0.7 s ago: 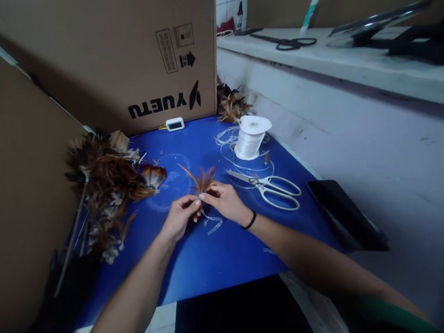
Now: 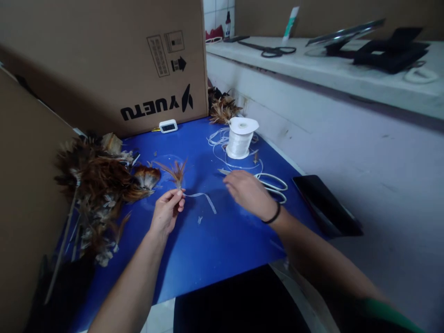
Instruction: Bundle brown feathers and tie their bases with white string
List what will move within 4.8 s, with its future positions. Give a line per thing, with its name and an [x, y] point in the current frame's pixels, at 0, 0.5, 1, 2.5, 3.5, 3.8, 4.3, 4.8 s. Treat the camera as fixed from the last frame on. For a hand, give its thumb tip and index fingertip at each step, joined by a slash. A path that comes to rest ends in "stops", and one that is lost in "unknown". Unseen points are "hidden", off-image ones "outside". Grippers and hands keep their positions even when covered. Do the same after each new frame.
white-handled scissors: [262, 183] [253, 185] [255, 217] [223, 234] [223, 234] [222, 234] [221, 234] [231, 226]
small brown feather bundle: [176, 176] [178, 173] [174, 177] [186, 179] [185, 180] [186, 180] [187, 181] [181, 178]
short white string piece: [203, 195] [206, 194] [207, 192] [204, 190] hidden hidden hidden [196, 205]
left hand: [184, 192]/[184, 191] [183, 191]/[184, 189] [186, 194]/[184, 193] [191, 199]/[186, 199] [192, 200]/[188, 200] [192, 200]/[188, 200] [194, 200]/[190, 201] [190, 197]/[186, 198]
right hand: [230, 186]/[225, 186] [271, 195]/[264, 188] [263, 243]/[248, 203] [220, 230]/[208, 233] [218, 228]/[207, 237] [220, 227]/[206, 238] [216, 227]/[208, 242] [221, 228]/[218, 232]

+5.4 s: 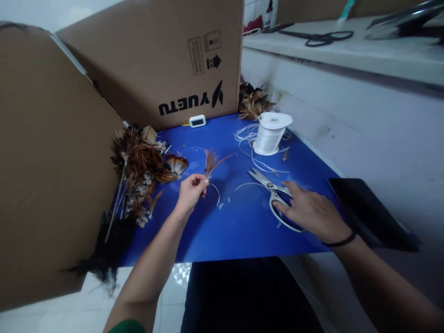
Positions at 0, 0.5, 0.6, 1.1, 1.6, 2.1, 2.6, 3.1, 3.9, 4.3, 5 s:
small brown feather bundle: [210, 165] [173, 195] [162, 198] [165, 202] [134, 188] [113, 208] [131, 200] [146, 198] [146, 199] [148, 200] [187, 195]
left hand: [209, 181]/[206, 182] [165, 209]/[165, 209] [158, 212]/[158, 211] [159, 215]/[159, 213] [131, 204]/[124, 201] [113, 223]/[105, 222] [133, 214]/[128, 212] [146, 209]/[143, 207] [149, 212]/[149, 213] [148, 211]/[147, 215] [151, 200]/[153, 198]
right hand: [277, 199]/[283, 186] [277, 201]/[282, 192] [277, 201]/[282, 192] [276, 203]/[281, 192] [234, 216]/[232, 207] [142, 221]/[144, 213] [154, 207]/[156, 207] [147, 215]/[150, 209] [151, 208]/[155, 210] [155, 204]/[158, 207] [186, 200]/[186, 201]

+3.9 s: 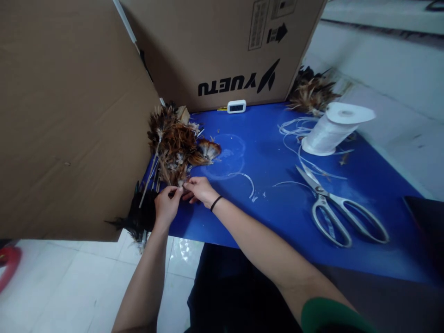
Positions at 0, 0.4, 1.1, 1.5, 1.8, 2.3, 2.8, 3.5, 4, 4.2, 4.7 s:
small brown feather bundle: [178, 176] [180, 176] [220, 180] [234, 175] [233, 175] [237, 168] [238, 167] [223, 164] [200, 164] [183, 178] [198, 187]
single brown feather: hidden hidden hidden hidden hidden [172, 137] [190, 135] [200, 152] [152, 147] [151, 147] [194, 161]
left hand: [180, 189]/[179, 190] [180, 187]/[177, 190] [184, 178]/[185, 176] [192, 168]/[187, 167] [188, 169]/[187, 171] [173, 144]/[169, 145] [190, 142]/[186, 142] [201, 154]/[199, 153] [151, 147]/[150, 147] [151, 145]/[148, 148] [196, 160]/[191, 160]
right hand: [182, 185]/[186, 187] [186, 182]/[189, 185] [218, 184]/[219, 186] [233, 179]/[233, 180] [232, 179]/[232, 180] [236, 173]/[237, 174] [236, 172]/[238, 171] [230, 175]/[233, 176] [201, 177]/[206, 175] [181, 183]/[185, 180] [202, 190]/[204, 187]

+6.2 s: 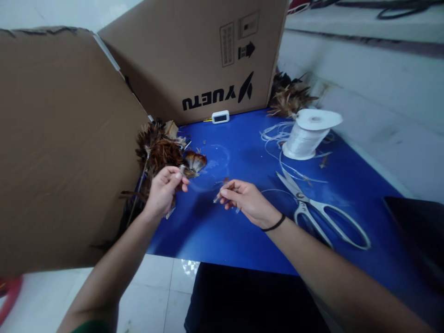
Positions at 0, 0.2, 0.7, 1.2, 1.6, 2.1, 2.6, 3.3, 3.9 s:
small brown feather bundle: [223, 188] [237, 176] [244, 172] [238, 176] [245, 174] [240, 177] [237, 185] [238, 173] [238, 175]
single brown feather: [182, 173] [218, 177] hidden hidden hidden hidden hidden hidden hidden
left hand: [182, 174]/[180, 173] [219, 179]/[219, 178] [233, 177]/[232, 177] [231, 179]/[232, 180] [233, 183]/[234, 184] [232, 188]/[237, 188] [230, 187]/[236, 184] [225, 178]/[228, 175] [233, 185]/[232, 184]
right hand: [221, 191]/[224, 192] [234, 180]/[236, 180] [242, 174]/[243, 176] [238, 178]/[238, 180] [245, 174]/[245, 174] [238, 180]/[239, 184] [235, 186]/[241, 187] [238, 181]/[244, 182] [235, 183]/[241, 184]

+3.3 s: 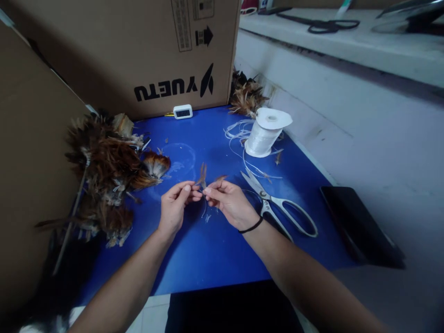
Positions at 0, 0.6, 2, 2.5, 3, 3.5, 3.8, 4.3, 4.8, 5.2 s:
small brown feather bundle: [204, 179] [204, 181] [208, 186] [206, 182] [199, 183] [197, 186] [198, 185] [199, 184] [203, 183] [207, 181]
left hand: [190, 187]/[193, 183] [200, 194]/[199, 192] [203, 194]/[204, 201] [204, 195]/[205, 202] [202, 195]/[201, 203] [203, 198]/[202, 204] [201, 198]/[200, 204] [201, 197]/[200, 204] [203, 197]/[200, 204] [203, 196]/[204, 206]
right hand: [205, 191]/[211, 189] [201, 193]/[209, 191] [203, 191]/[206, 194] [203, 191]/[204, 190] [207, 187]/[205, 187] [204, 191]/[201, 191] [204, 192]/[201, 191] [203, 193]/[203, 187] [202, 196]/[204, 193] [203, 192]/[205, 194]

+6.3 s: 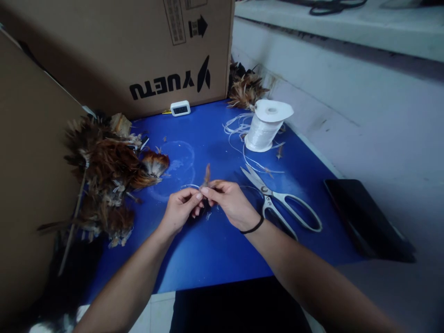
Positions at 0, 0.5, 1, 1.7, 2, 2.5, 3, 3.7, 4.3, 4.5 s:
small brown feather bundle: [207, 178] [180, 169] [193, 179] [200, 188] [199, 187] [200, 198] [184, 181] [186, 175] stops
left hand: [202, 194]/[202, 201] [183, 182]/[184, 184] [189, 196]/[193, 198] [192, 202]/[195, 204] [191, 202]/[195, 204] [188, 208]/[192, 208] [180, 195]/[185, 198] [188, 187]/[190, 191] [191, 189]/[194, 194] [193, 191]/[195, 195]
right hand: [202, 188]/[204, 193] [204, 203]/[207, 201] [187, 197]/[187, 203] [154, 179]/[152, 180] [153, 180]/[152, 179] [129, 196]/[132, 193] [157, 183]/[158, 182] [200, 179]/[191, 181] [196, 185]/[190, 188] [196, 185]/[191, 188]

